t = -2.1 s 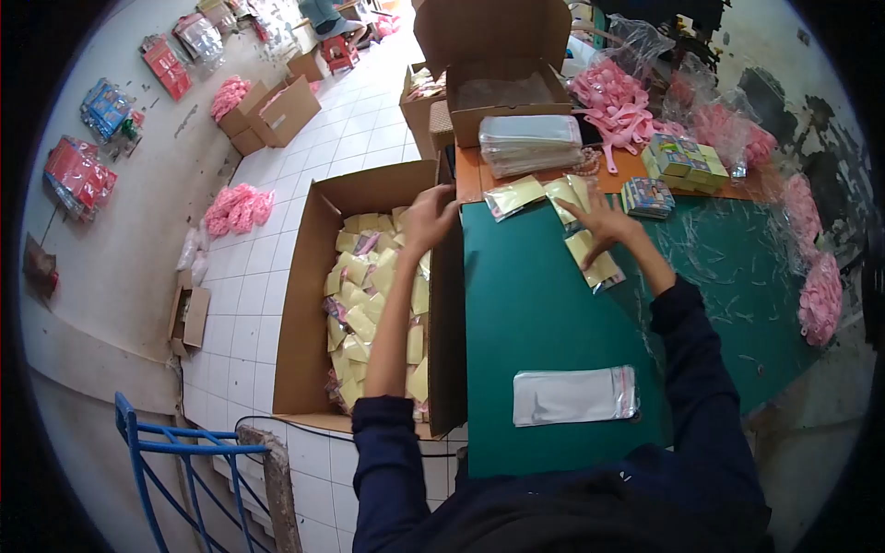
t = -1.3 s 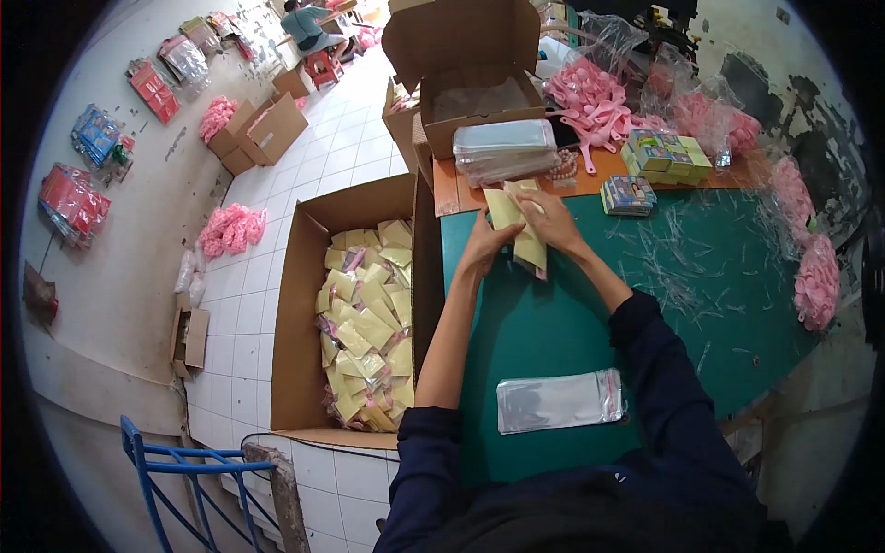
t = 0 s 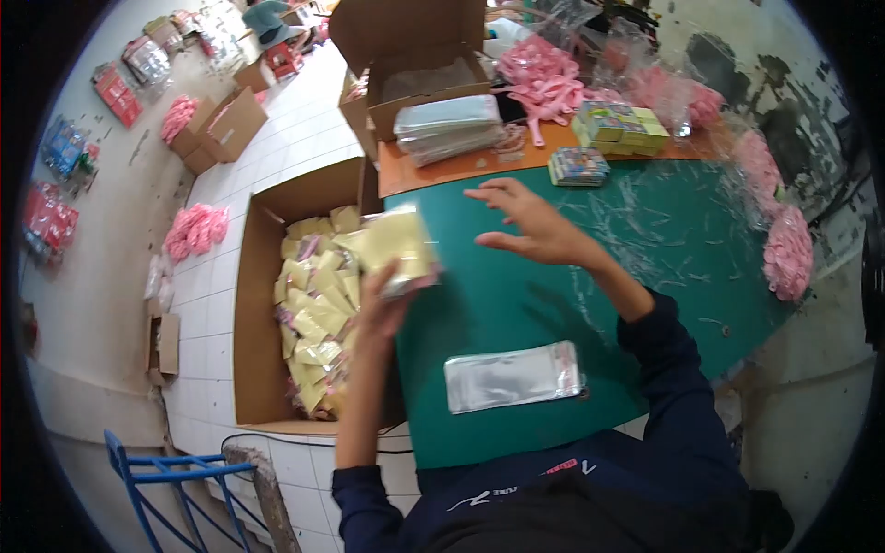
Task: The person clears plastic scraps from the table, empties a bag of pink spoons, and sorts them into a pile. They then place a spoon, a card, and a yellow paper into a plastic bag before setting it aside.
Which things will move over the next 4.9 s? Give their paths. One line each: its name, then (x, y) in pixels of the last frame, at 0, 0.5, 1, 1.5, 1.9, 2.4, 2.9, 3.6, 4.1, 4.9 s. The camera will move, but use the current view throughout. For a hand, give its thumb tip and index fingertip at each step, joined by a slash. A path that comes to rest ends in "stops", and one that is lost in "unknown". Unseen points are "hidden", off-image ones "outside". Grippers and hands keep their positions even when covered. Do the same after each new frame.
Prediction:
bag of pink spoons: (788, 253) (787, 247) (786, 248) (815, 238) (778, 196) (455, 247) (436, 233) (452, 230) (451, 227) (445, 225)
left hand: (391, 259)/(406, 244) (272, 339)/(277, 332) (282, 361)/(287, 350) (270, 349)/(277, 337) (351, 283)/(360, 265) (382, 257)/(385, 247) (383, 255)/(368, 246) (390, 265)/(362, 252) (444, 264)/(427, 218) (413, 333)/(415, 324)
right hand: (482, 239)/(471, 196) (784, 256)/(796, 258) (797, 261)/(802, 264) (848, 231)/(850, 231) (855, 216)/(848, 206) (538, 213)/(538, 218) (481, 237)/(459, 191) (591, 202)/(575, 178) (568, 169)/(567, 165) (676, 136)/(677, 135)

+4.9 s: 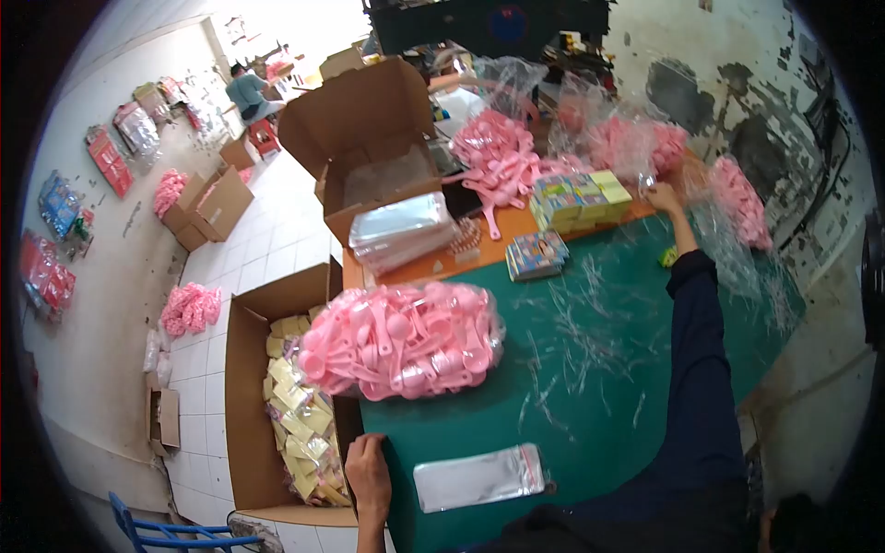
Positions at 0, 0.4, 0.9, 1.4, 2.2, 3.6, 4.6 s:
crumpled clear plastic bag: (633, 152) (653, 157) (609, 283) (598, 304) (686, 267) (603, 281) (615, 327)
clear plastic scraps: (584, 339) (584, 339) (584, 339) (584, 339) (716, 288) (715, 265) (715, 265)
left hand: (379, 444)/(380, 437) (540, 395)/(553, 381) (588, 314)/(574, 301) (622, 380)/(619, 356) (461, 396)/(466, 383) (457, 465)/(459, 455) (445, 482)/(450, 467)
right hand: (641, 191)/(643, 189) (674, 165)/(680, 158) (659, 310)/(659, 296) (610, 328)/(603, 288) (649, 289)/(665, 278) (598, 308)/(601, 281) (599, 375)/(594, 337)

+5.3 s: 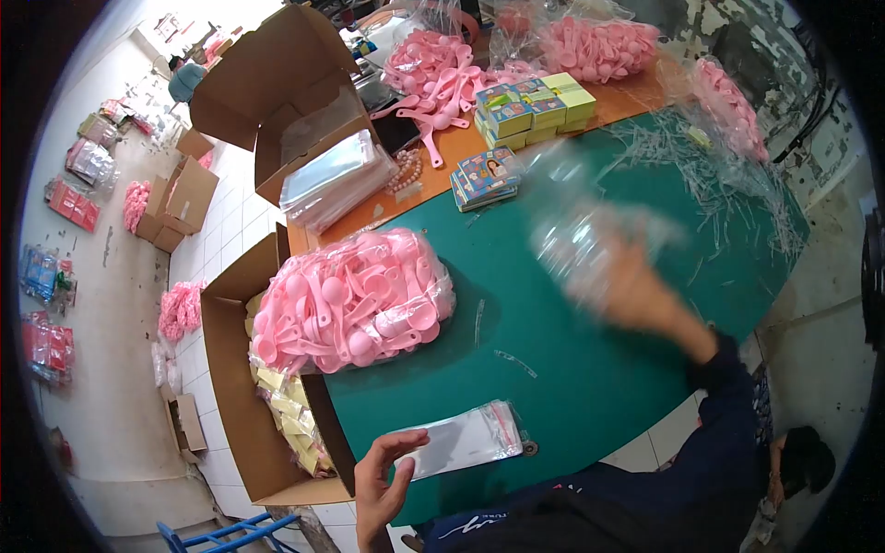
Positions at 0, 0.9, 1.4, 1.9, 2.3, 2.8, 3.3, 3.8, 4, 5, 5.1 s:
crumpled clear plastic bag: (588, 235) (507, 305) (640, 335) (590, 173) (662, 171) (705, 161) (637, 177) (670, 89) (660, 89) (651, 105) (651, 105)
clear plastic scraps: (698, 180) (698, 180) (698, 180) (698, 180) (698, 180) (743, 188) (735, 184) (735, 184) (735, 184) (700, 174) (714, 189)
left hand: (412, 459)/(414, 437) (451, 421)/(448, 390) (457, 372)/(456, 365) (643, 298)/(653, 270) (569, 247)/(572, 238) (551, 247)/(559, 236) (537, 244)/(551, 219) (556, 232)/(568, 221) (548, 249)/(564, 234) (251, 447)/(249, 422) (267, 452)/(268, 430)
right hand: (583, 288)/(564, 245) (502, 354)/(477, 323) (651, 366)/(631, 338) (587, 210)/(590, 190) (645, 222)/(643, 189) (690, 201)/(697, 183) (625, 204)/(616, 177) (667, 102)/(662, 96) (643, 97)/(639, 86) (693, 144)/(695, 128) (594, 231)/(591, 215)

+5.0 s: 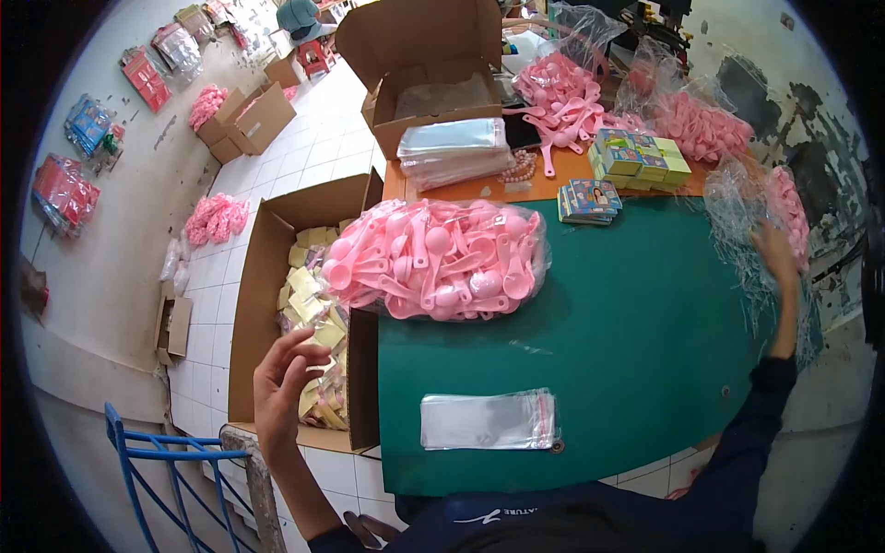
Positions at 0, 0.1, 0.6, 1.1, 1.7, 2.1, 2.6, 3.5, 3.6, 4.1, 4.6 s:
bag of pink spoons: (437, 259) (437, 259) (437, 259) (432, 253) (407, 253) (406, 255) (407, 255) (397, 255) (397, 254) (396, 263) (399, 265)
left hand: (305, 356)/(311, 329) (311, 369)/(318, 348) (325, 379)/(332, 359) (417, 279)/(395, 239) (473, 320)/(481, 297) (469, 322)/(478, 306) (468, 324)/(476, 311) (457, 312)/(454, 287) (453, 312)/(450, 290) (462, 327)/(454, 315) (466, 321)/(459, 308)
right hand: (756, 234)/(761, 222) (673, 271)/(674, 258) (672, 294)/(665, 291) (603, 262)/(590, 255) (573, 244)/(567, 227) (520, 308)/(512, 297) (709, 244)/(709, 236) (483, 301)/(477, 285) (479, 301)/(475, 286) (483, 316)/(479, 307) (481, 317)/(480, 309)

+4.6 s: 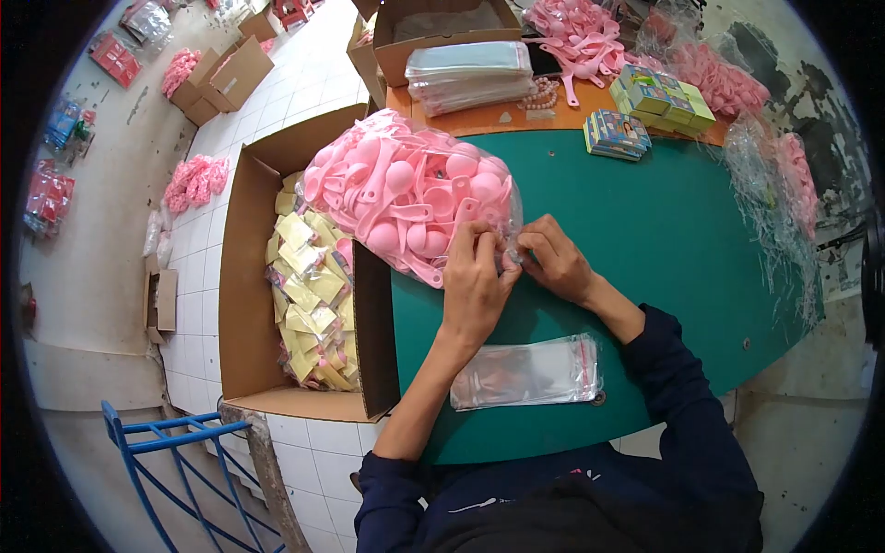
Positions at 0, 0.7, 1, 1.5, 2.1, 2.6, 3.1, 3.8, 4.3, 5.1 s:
bag of pink spoons: (412, 196) (406, 205) (405, 205) (409, 205) (406, 206) (419, 214) (424, 209) (424, 194) (421, 194) (436, 193)
left hand: (505, 257)/(497, 242) (497, 258)/(487, 247) (494, 255)/(486, 244) (503, 256)/(500, 243) (511, 270)/(498, 253) (480, 328)/(483, 324) (316, 188)/(323, 194) (360, 178)/(326, 185) (355, 173)/(328, 172) (355, 173)/(338, 163)
right hand: (518, 253)/(522, 243) (509, 264)/(509, 252) (511, 263)/(511, 251) (516, 255)/(517, 243) (535, 250)/(535, 235) (539, 207)/(542, 205) (538, 262)/(525, 260) (537, 245)/(515, 213) (543, 259)/(525, 233) (554, 254)/(548, 237)

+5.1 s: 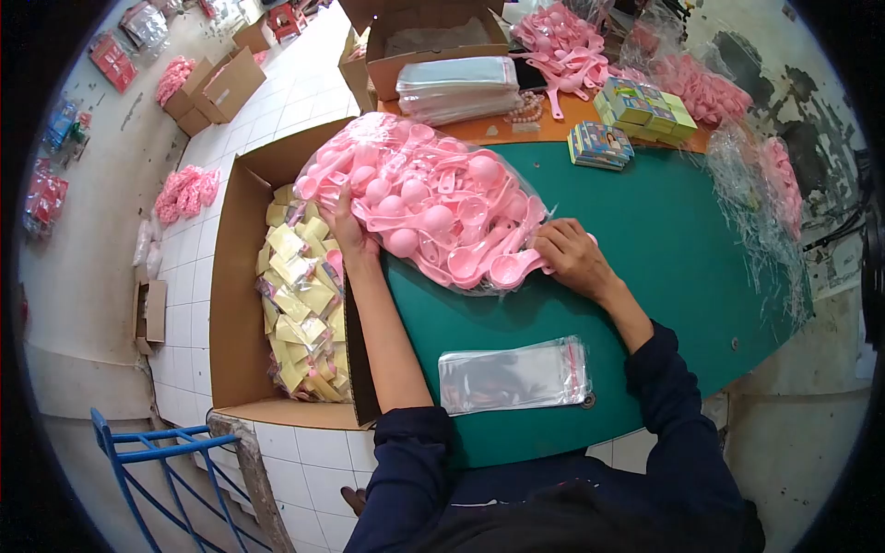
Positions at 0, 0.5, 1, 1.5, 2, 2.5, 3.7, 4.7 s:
bunch of pink spoons: (519, 265) (590, 214) (657, 174) (667, 182) stops
bunch of pink spoons: hidden hidden hidden hidden (496, 268) (531, 262) (602, 217) (687, 179)
pink spoon: hidden (524, 272) (524, 272) (524, 272) (524, 272) (548, 288) (544, 313) (544, 313)
left hand: (347, 183)/(330, 174) (343, 185)/(339, 172) (346, 185)/(343, 173) stops
right hand: (540, 260)/(534, 244) (604, 242)/(600, 245) (663, 192)/(669, 178) (527, 251)/(515, 229) (531, 266)/(518, 246) (572, 271)/(555, 254) (609, 233)/(615, 216) (519, 272)/(500, 246)

